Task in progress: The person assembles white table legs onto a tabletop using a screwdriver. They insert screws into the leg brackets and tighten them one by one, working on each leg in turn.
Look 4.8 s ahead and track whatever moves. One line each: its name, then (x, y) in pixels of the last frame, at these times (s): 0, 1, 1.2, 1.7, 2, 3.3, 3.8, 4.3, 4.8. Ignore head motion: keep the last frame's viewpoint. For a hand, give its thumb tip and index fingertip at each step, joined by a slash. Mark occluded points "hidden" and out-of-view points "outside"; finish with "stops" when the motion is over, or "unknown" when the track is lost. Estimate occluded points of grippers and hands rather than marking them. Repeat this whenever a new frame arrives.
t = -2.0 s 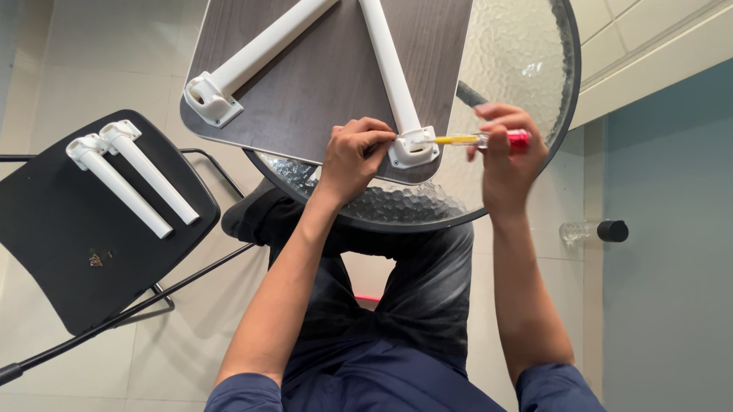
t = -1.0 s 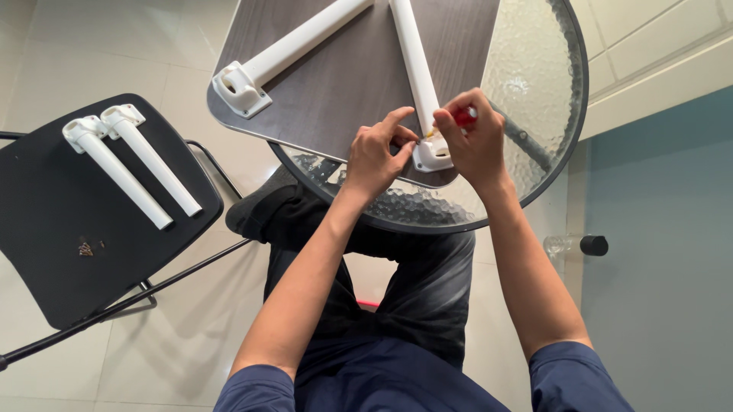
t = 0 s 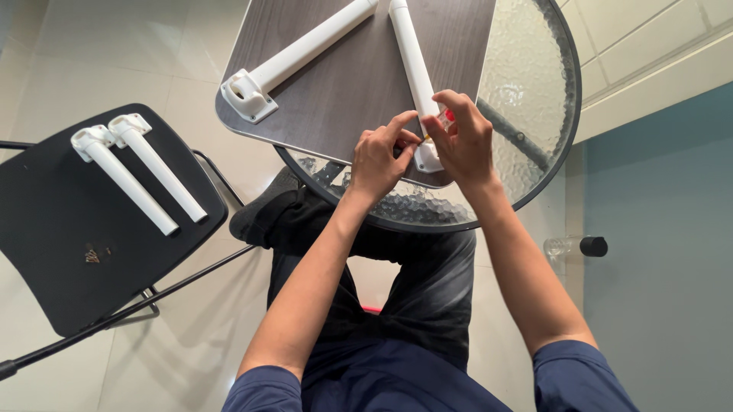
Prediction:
yellow screwdriver with red cap: (439, 128) (437, 125) (433, 125) (437, 122) (439, 115) (437, 111) (439, 120) (439, 125) (440, 127)
left hand: (414, 145)/(415, 114) (417, 145)/(418, 115) (435, 138)/(430, 116) (436, 139)/(434, 120) (431, 128)/(432, 121) (438, 130)/(439, 125) (438, 131)/(439, 127) (422, 129)/(442, 96) (414, 122)/(428, 92)
right hand: (420, 110)/(438, 90) (442, 93)/(458, 112) (441, 101)/(461, 109) (435, 98)/(459, 108) (438, 114)/(444, 101) (426, 110)/(446, 115) (447, 129)/(447, 115) (450, 120)/(463, 121) (448, 120)/(472, 132)

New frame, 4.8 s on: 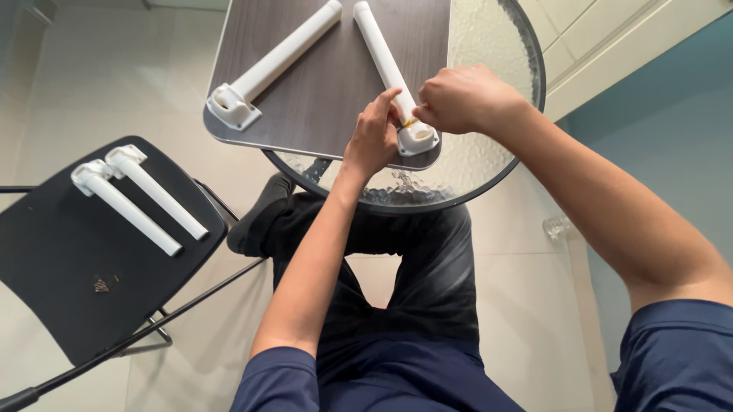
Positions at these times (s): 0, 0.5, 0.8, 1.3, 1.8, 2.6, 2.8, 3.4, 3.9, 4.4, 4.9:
yellow screwdriver with red cap: (416, 117) (453, 80) (440, 96) (444, 86) (481, 88) (450, 203) (404, 208) (385, 289) (529, 128) (475, 170) (466, 232)
dark wood-grain tabletop: (330, 69) (330, 69) (330, 69) (330, 69) (330, 69) (359, 149) (359, 134) (417, 167) (375, 162) (334, 156) (364, 152)
left hand: (391, 117)/(400, 87) (415, 147)/(400, 85) (408, 151)/(402, 92) (398, 144)/(375, 102) (295, 158)/(269, 137) (274, 250)/(214, 246) (308, 275)/(259, 270) (301, 276)/(263, 247) (308, 294)/(302, 305) (214, 241)/(201, 246) (226, 167)/(197, 151)
right hand: (422, 109)/(446, 117) (468, 80)/(458, 92) (454, 104)/(446, 106) (455, 94)/(446, 99) (457, 103)/(467, 98) (427, 211)/(444, 196) (389, 226)/(416, 221) (384, 301)/(396, 303) (522, 125)/(547, 97) (470, 173)/(499, 164) (454, 231)/(482, 243)

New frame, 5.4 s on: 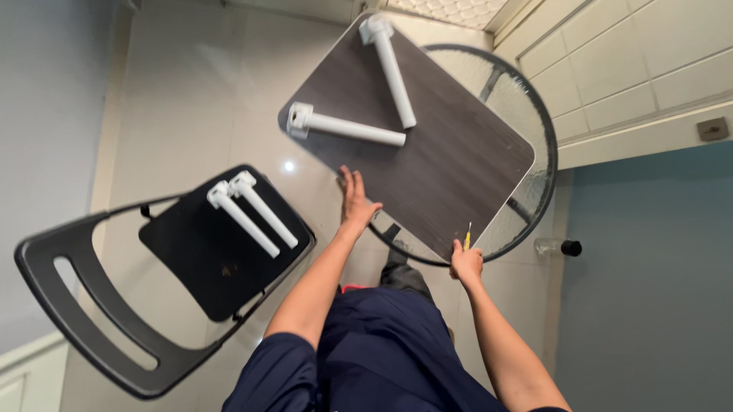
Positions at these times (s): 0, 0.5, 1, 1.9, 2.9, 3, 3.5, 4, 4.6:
yellow screwdriver with red cap: (467, 239) (400, 260) (285, 210) (285, 288) (489, 259) (485, 260) (490, 265) (499, 262) (373, 265)
white table leg with bracket: (265, 211) (265, 211) (223, 181) (238, 242) (442, 228) (446, 222) (460, 215) (457, 208) (418, 195)
left hand: (383, 204)/(356, 170) (292, 248)/(285, 241) (260, 285)/(257, 281) (282, 252)/(248, 236) (427, 227)/(443, 225) (441, 223)/(452, 218) (455, 281)/(453, 250) (453, 269)/(458, 247) (326, 272)/(316, 260)
right hand: (457, 236)/(470, 254) (386, 260)/(393, 267) (279, 213)/(290, 207) (274, 291)/(288, 290) (484, 265)/(485, 252) (480, 265)/(479, 252) (483, 269)/(484, 252) (490, 264)/(493, 250) (369, 268)/(367, 263)

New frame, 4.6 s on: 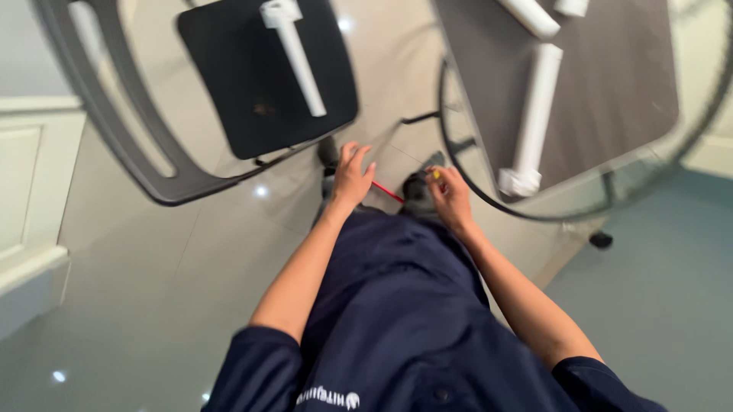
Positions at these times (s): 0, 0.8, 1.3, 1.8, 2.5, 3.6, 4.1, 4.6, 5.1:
yellow screwdriver with red cap: (436, 176) (291, 63) (322, 88) (475, 175) (579, 214) (571, 202) (572, 201) (565, 197) (562, 191)
white table leg with bracket: (536, 120) (536, 120) (536, 120) (536, 120) (541, 123) (559, 135) stops
left hand: (373, 164)/(368, 145) (279, 129)/(272, 118) (298, 134)/(294, 121) (433, 154)/(441, 137) (509, 189)/(552, 161) (522, 191)/(561, 172) stops
right hand: (429, 178)/(429, 171) (291, 70)/(295, 64) (312, 95)/(311, 91) (449, 175)/(451, 172) (557, 206)/(555, 203) (552, 194)/(550, 192) (553, 193)/(550, 190) (548, 192)/(543, 190) (543, 188)/(557, 189)

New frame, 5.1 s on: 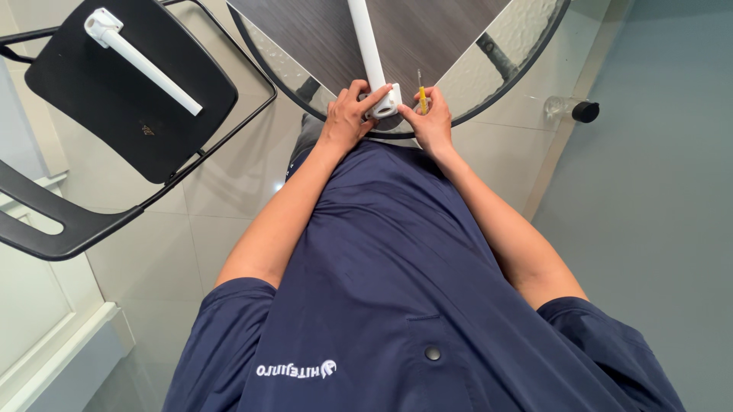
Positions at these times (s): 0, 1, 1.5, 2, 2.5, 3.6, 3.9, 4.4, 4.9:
yellow screwdriver with red cap: (423, 100) (417, 123) (407, 108) (403, 106) (401, 103) (400, 101) stops
white table leg with bracket: (369, 50) (364, 45) (364, 42) (364, 37) (353, 30) (352, 31) (352, 29) stops
left hand: (373, 125)/(390, 85) (369, 121)/(386, 81) (368, 120)/(386, 81) (367, 120)/(389, 81) (365, 118)/(386, 80) (360, 113)/(385, 78) (361, 111)/(383, 74) (360, 112)/(384, 76) (365, 118)/(361, 52)
right hand: (400, 107)/(418, 99) (415, 128)/(413, 113) (408, 113)/(402, 108) (408, 111)/(414, 97) (404, 108)/(416, 102) (405, 107)/(416, 103) (400, 93)/(414, 100) (400, 99)/(414, 104) (404, 102)/(413, 99)

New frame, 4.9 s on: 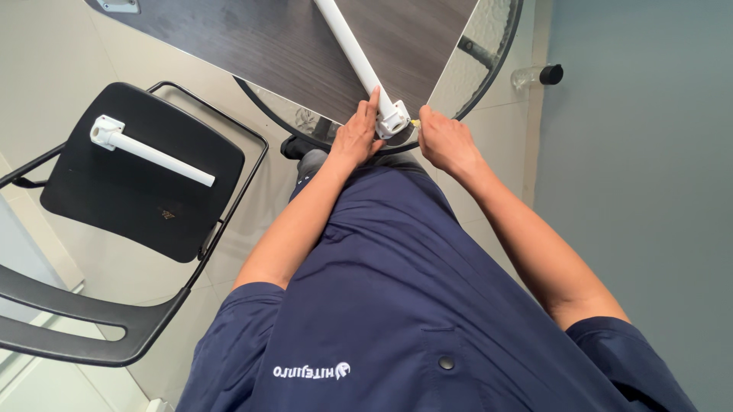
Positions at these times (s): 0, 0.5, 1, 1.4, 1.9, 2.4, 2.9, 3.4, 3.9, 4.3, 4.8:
left hand: (382, 145)/(374, 86) (379, 142)/(375, 85) (381, 144)/(379, 84) (382, 143)/(381, 84) (379, 144)/(383, 88) (380, 144)/(384, 87) (379, 147)/(382, 89) (389, 139)/(392, 99) stops

